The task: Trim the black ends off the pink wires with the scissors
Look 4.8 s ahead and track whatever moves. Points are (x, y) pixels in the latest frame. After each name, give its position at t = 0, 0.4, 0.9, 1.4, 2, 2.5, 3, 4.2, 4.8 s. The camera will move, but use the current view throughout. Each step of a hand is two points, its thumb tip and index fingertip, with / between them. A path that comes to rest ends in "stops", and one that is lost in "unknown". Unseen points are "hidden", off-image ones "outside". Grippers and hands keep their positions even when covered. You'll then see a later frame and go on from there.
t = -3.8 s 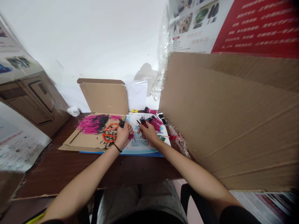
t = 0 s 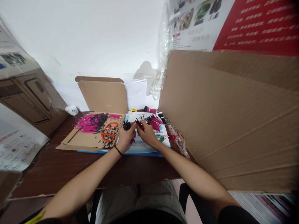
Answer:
left hand: (138, 123)/(133, 127) (133, 122)/(130, 127) (130, 121)/(128, 128) (137, 124)/(134, 130) (129, 120)/(127, 126) (136, 121)/(132, 128) (135, 122)/(133, 127) (131, 121)/(129, 127) (136, 122)/(134, 127)

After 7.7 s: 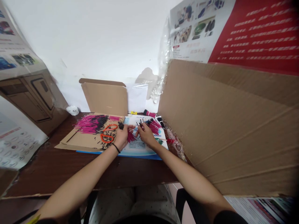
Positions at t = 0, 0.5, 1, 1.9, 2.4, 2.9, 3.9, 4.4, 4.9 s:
thick bundle of pink wires with black ends: (126, 131) (128, 132) (130, 132) (129, 132) (131, 133) (126, 131) (137, 137) (134, 137) (128, 133)
left hand: (129, 123)/(130, 127) (131, 122)/(130, 129) (136, 125)/(135, 130) (134, 124)/(132, 130) (138, 125)/(136, 129) (131, 122)/(130, 127) (142, 129)/(143, 131) (139, 127)/(138, 131) (132, 120)/(131, 127)
right hand: (138, 126)/(139, 129) (138, 126)/(139, 129) (136, 128)/(138, 132) (135, 129)/(137, 131) (139, 128)/(139, 130) (141, 126)/(139, 130) (142, 121)/(135, 118) (140, 121)/(139, 118) (149, 132)/(148, 132)

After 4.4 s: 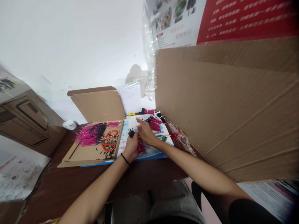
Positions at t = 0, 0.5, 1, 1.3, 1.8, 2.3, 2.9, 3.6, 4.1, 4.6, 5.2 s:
thick bundle of pink wires with black ends: (136, 140) (128, 137) (130, 137) (129, 138) (130, 136) (130, 137) (130, 138) (132, 137) (126, 135) (130, 137) (127, 136)
small bunch of pink wires with black ends: hidden hidden hidden hidden (150, 123) (150, 122) (148, 122) (141, 123) (137, 127) (140, 126) (138, 128)
left hand: (139, 128)/(139, 133) (130, 123)/(130, 130) (137, 127)/(135, 129) (134, 127)/(132, 133) (133, 127)/(133, 133) (131, 127)/(131, 132) (134, 126)/(131, 132) (138, 128)/(135, 133) (129, 124)/(127, 129) (135, 127)/(133, 130) (131, 125)/(129, 132)
right hand: (138, 122)/(137, 119) (151, 131)/(150, 131) (141, 130)/(141, 133) (141, 127)/(142, 129) (136, 135)/(136, 137) (154, 126)/(152, 124) (151, 121)/(150, 121) (143, 125)/(143, 128) (137, 129)/(139, 132) (138, 127)/(139, 129) (136, 130)/(137, 132)

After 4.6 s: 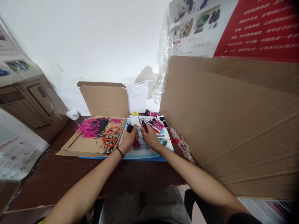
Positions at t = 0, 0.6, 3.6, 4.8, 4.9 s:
left hand: (139, 126)/(135, 129) (134, 124)/(131, 130) (132, 123)/(130, 129) stops

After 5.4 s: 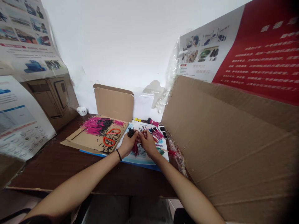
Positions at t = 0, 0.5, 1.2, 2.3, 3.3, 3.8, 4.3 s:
thick bundle of pink wires with black ends: (133, 139) (133, 140) (133, 140) (130, 138) (127, 136) (129, 141) (130, 138)
small bunch of pink wires with black ends: (144, 133) (145, 134) (144, 135) hidden (153, 134) (153, 134) hidden
left hand: (139, 132)/(138, 134) (138, 131)/(137, 135) (139, 131)/(137, 136) (135, 129)/(133, 134) (130, 126)/(128, 130) (138, 134)/(136, 136) (136, 133)/(135, 133)

